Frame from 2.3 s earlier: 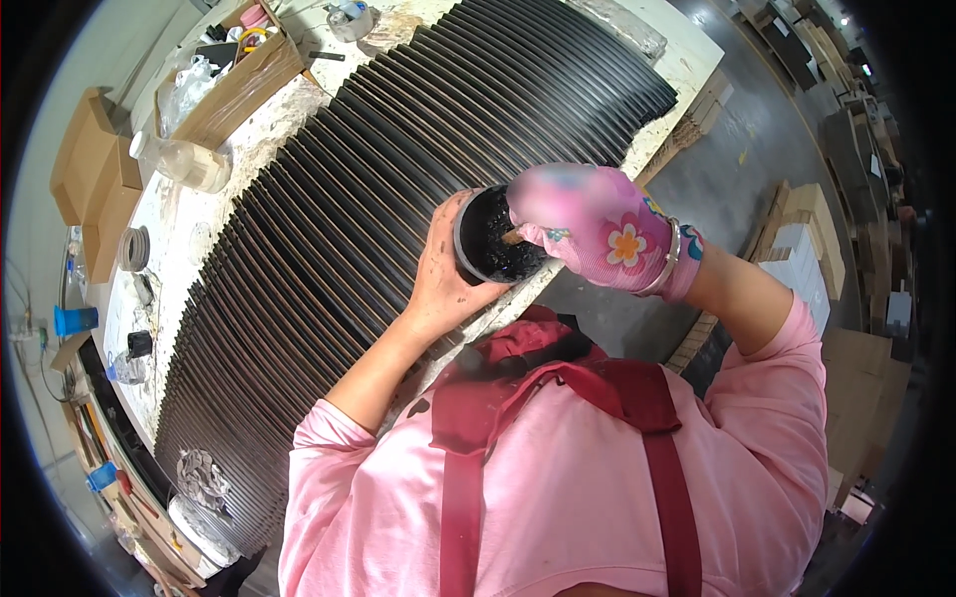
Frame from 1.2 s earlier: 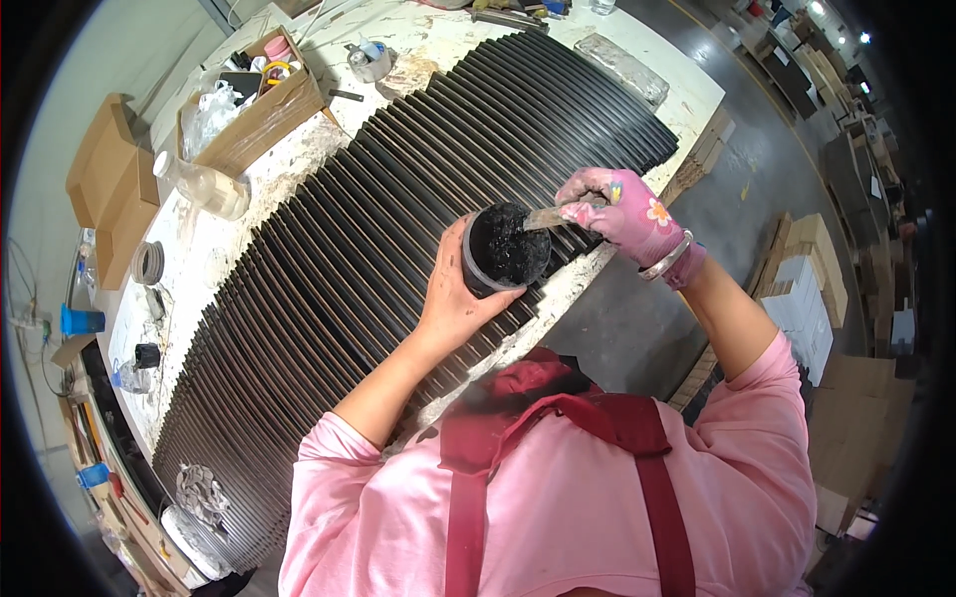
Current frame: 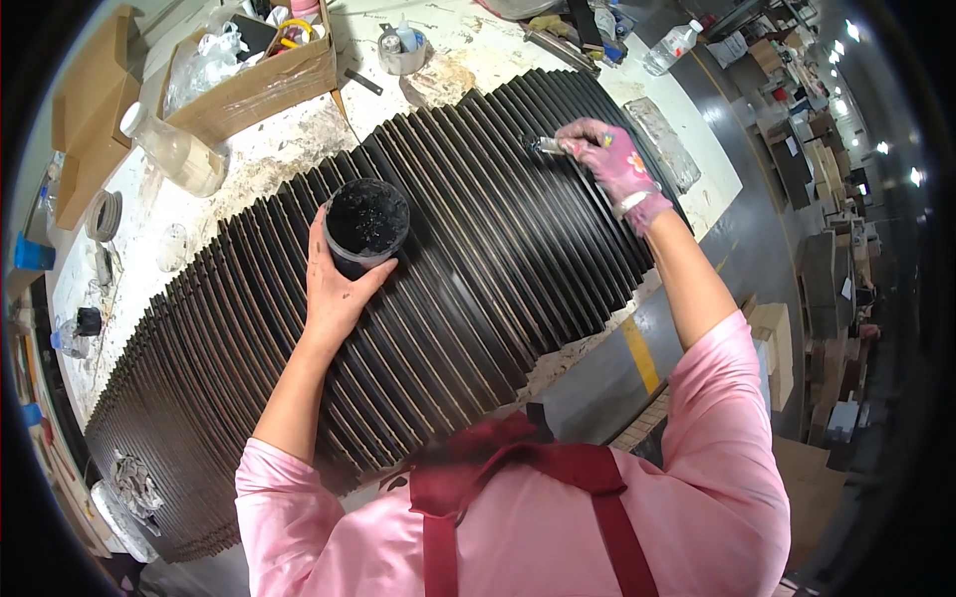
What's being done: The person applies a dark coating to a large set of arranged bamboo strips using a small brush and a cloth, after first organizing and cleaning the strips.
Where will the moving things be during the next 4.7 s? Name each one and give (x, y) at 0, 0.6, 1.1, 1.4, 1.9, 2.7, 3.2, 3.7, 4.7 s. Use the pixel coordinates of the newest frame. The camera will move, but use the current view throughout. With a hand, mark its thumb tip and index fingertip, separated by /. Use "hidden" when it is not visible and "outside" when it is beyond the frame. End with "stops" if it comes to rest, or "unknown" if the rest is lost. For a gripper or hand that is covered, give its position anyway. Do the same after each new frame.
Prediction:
small paintbrush: (551, 146) (519, 138) (517, 138) (515, 137) (512, 101) (473, 91) (532, 137) (526, 132) (514, 125)
right hand: (562, 143)/(558, 141) (527, 130)/(531, 129) (525, 133)/(529, 131) (524, 131)/(528, 130) (516, 96)/(520, 95) (480, 80)/(487, 80) (539, 130)/(543, 129) (531, 130)/(535, 129) (520, 122)/(523, 122)

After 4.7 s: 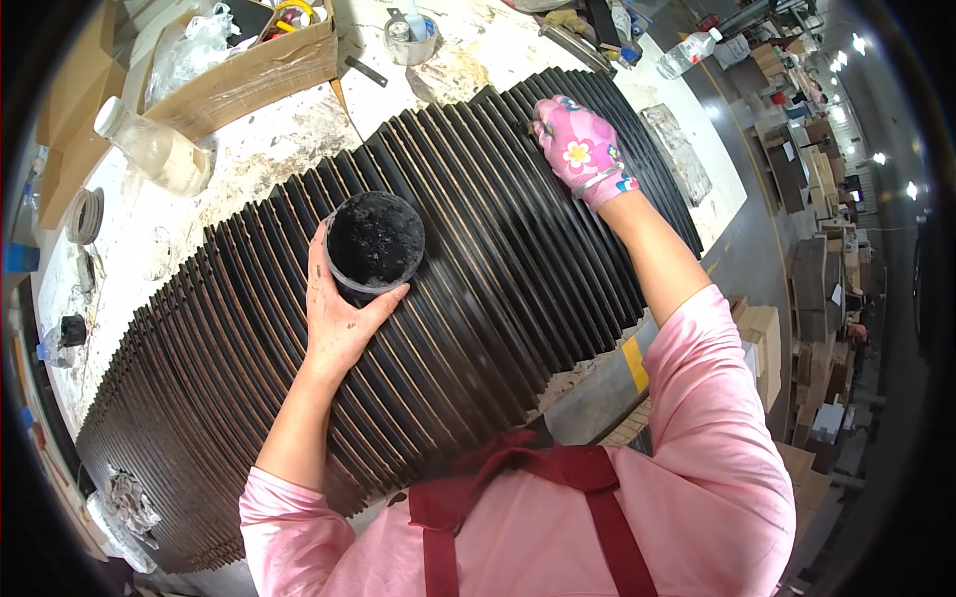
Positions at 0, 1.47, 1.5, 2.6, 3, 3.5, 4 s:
round tub of black coating: (373, 246) (385, 247) (385, 247) (386, 243) stops
small paintbrush: (535, 130) (501, 88) (491, 89) (417, 92) (409, 101) (385, 108) (342, 134)
right hand: (541, 128)/(545, 128) (511, 82)/(514, 85) (497, 82)/(502, 83) (418, 83)/(424, 72) (413, 85)/(418, 71) (393, 96)/(399, 93) (344, 113)/(352, 109)

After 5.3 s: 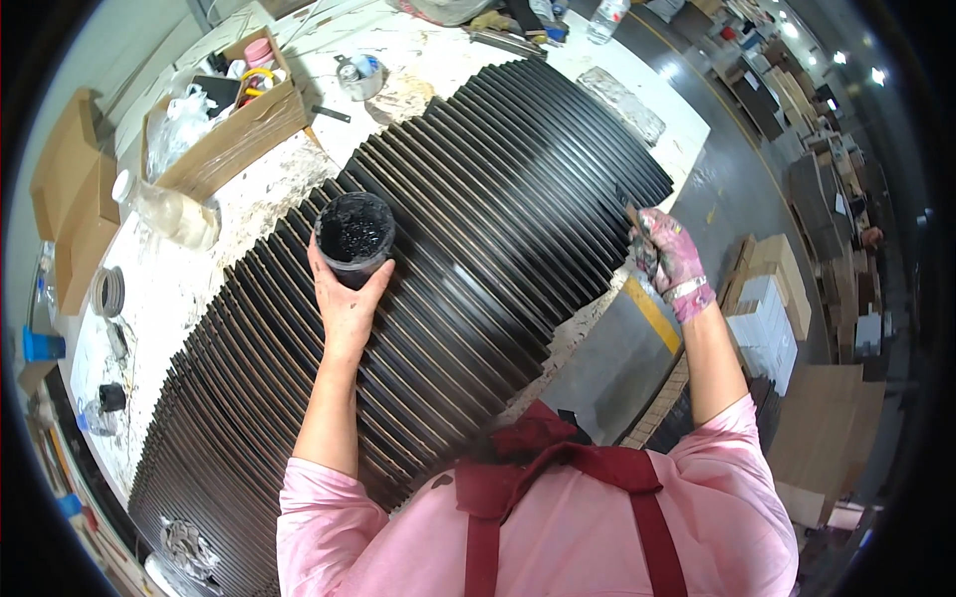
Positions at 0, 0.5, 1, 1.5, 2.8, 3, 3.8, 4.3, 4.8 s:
round tub of black coating: (356, 237) (350, 235) (355, 247) (353, 266) (351, 268) (342, 270) (326, 241) (309, 234) (315, 351)
small paintbrush: (633, 215) (643, 286) (531, 78) (479, 76) (566, 61) (581, 67) (726, 229) (708, 250) (682, 208)
left hand: (389, 264)/(320, 224) (386, 264)/(316, 223) (389, 274)/(321, 234) (390, 290)/(314, 251) (386, 293)/(321, 256) (381, 293)/(314, 260) (358, 266)/(305, 235) (337, 259)/(284, 229) (341, 357)/(297, 342)
right hand: (644, 211)/(636, 213) (651, 291)/(646, 287) (539, 77)/(539, 75) (479, 65)/(483, 63) (575, 59)/(572, 59) (592, 70)/(588, 68) (733, 238)/(730, 234) (714, 255)/(711, 251) (690, 210)/(686, 209)

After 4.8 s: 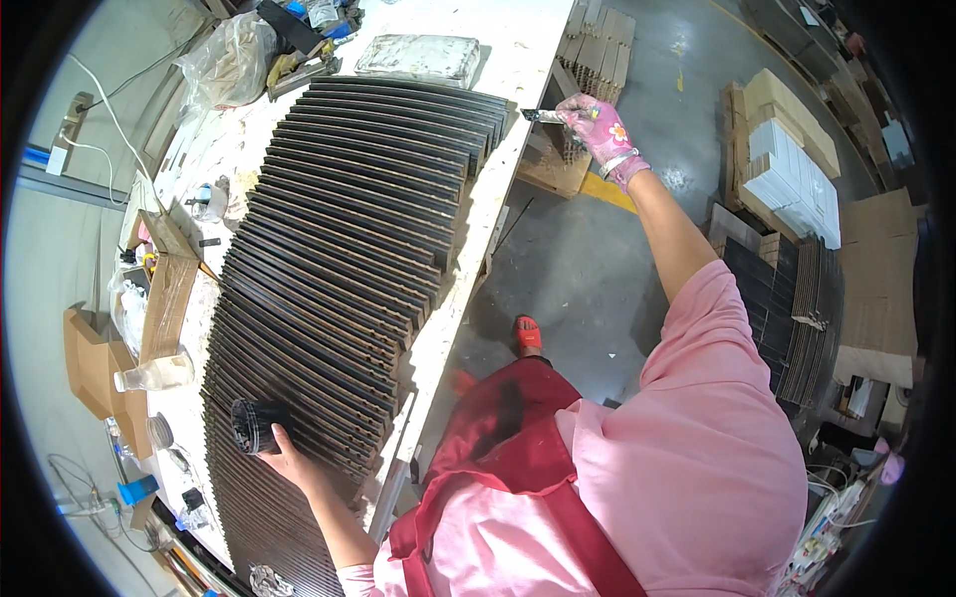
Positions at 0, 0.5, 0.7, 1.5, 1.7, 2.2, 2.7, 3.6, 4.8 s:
small paintbrush: (550, 116) (534, 116) (529, 112) (531, 106) (525, 111) (532, 103) (530, 104) (526, 109) (529, 117)
right hand: (561, 114)/(558, 114) (547, 111)/(546, 109) (542, 106)/(542, 106) (542, 102)/(541, 100) (541, 103)/(538, 103) (545, 99)/(544, 96) (546, 101)/(542, 102) (544, 109)/(538, 106) (546, 120)/(541, 115)

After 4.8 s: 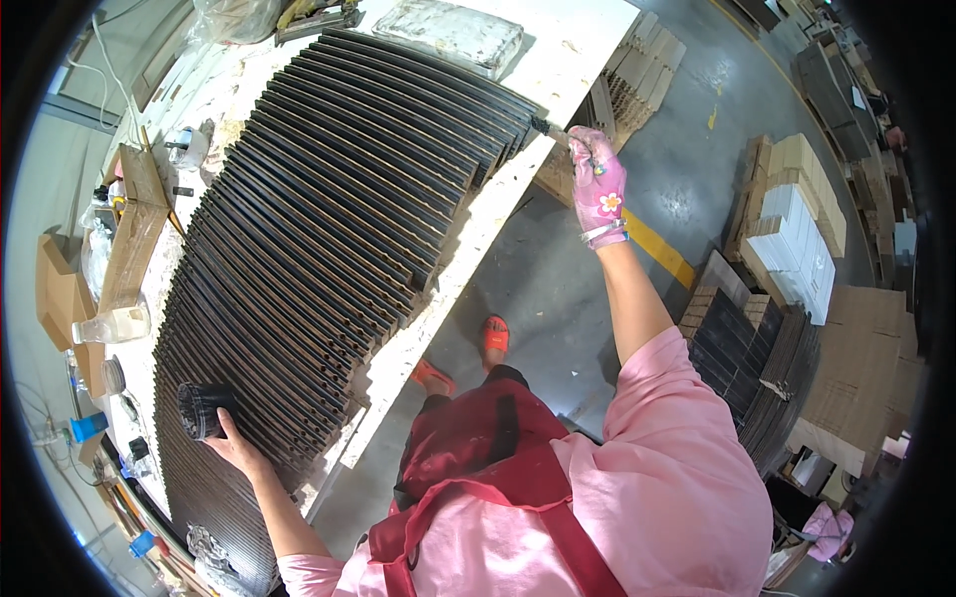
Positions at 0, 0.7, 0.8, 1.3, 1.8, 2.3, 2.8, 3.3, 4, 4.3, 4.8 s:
round tub of black coating: (206, 410) (207, 410) (208, 410) (208, 411) (209, 409) (210, 410) (210, 408) (198, 415) (183, 397) stops
small paintbrush: (559, 134) (551, 147) (540, 145) (544, 144) (543, 153) (521, 164) (525, 190) (504, 203) (518, 236) (461, 297) (484, 269)
left hand: (217, 412)/(200, 409) (221, 410)/(200, 412) (222, 410)/(200, 412) (221, 412)/(203, 411) (222, 410)/(201, 411) (222, 410)/(201, 411) (227, 407)/(205, 410) (221, 416)/(191, 412) (201, 401)/(177, 397) stops
right hand: (577, 143)/(572, 135) (575, 154)/(569, 145) (562, 153)/(555, 143) (565, 151)/(558, 139) (565, 158)/(558, 150) (545, 165)/(539, 160) (543, 198)/(541, 188) (520, 211)/(521, 202) (534, 249)/(533, 240) (477, 305)/(476, 295) (493, 284)/(493, 277)

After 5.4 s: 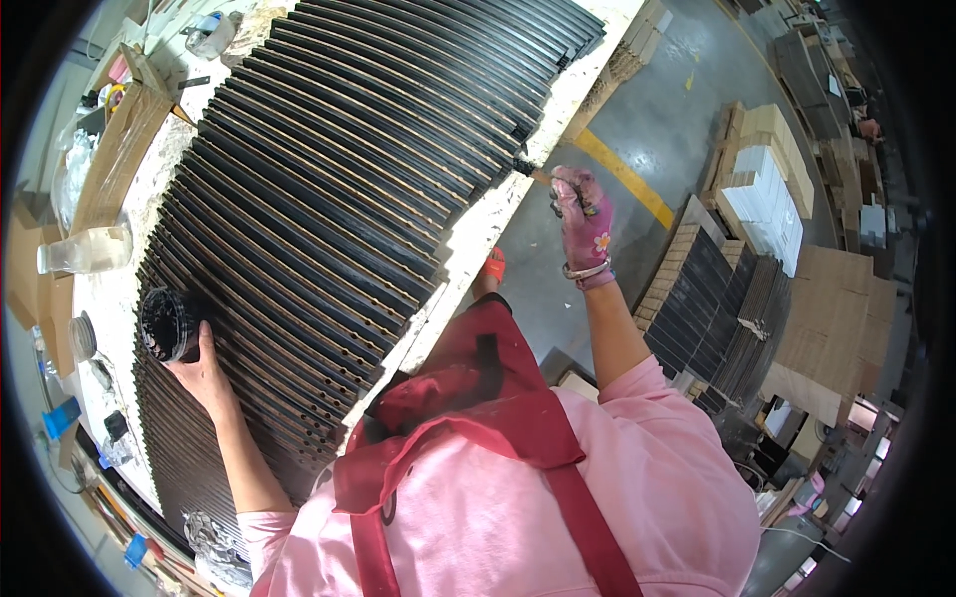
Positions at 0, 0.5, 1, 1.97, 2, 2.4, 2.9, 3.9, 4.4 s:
small paintbrush: (541, 176) (553, 171) (535, 176) (546, 176) (547, 176) (555, 171) (540, 177) (553, 179) (517, 204)
right hand: (557, 184)/(555, 175) (566, 183)/(565, 172) (558, 187)/(554, 176) (560, 194)/(559, 182) (560, 194)/(558, 183) (570, 189)/(566, 179) (563, 186)/(560, 179) (572, 190)/(569, 180) (535, 214)/(530, 203)

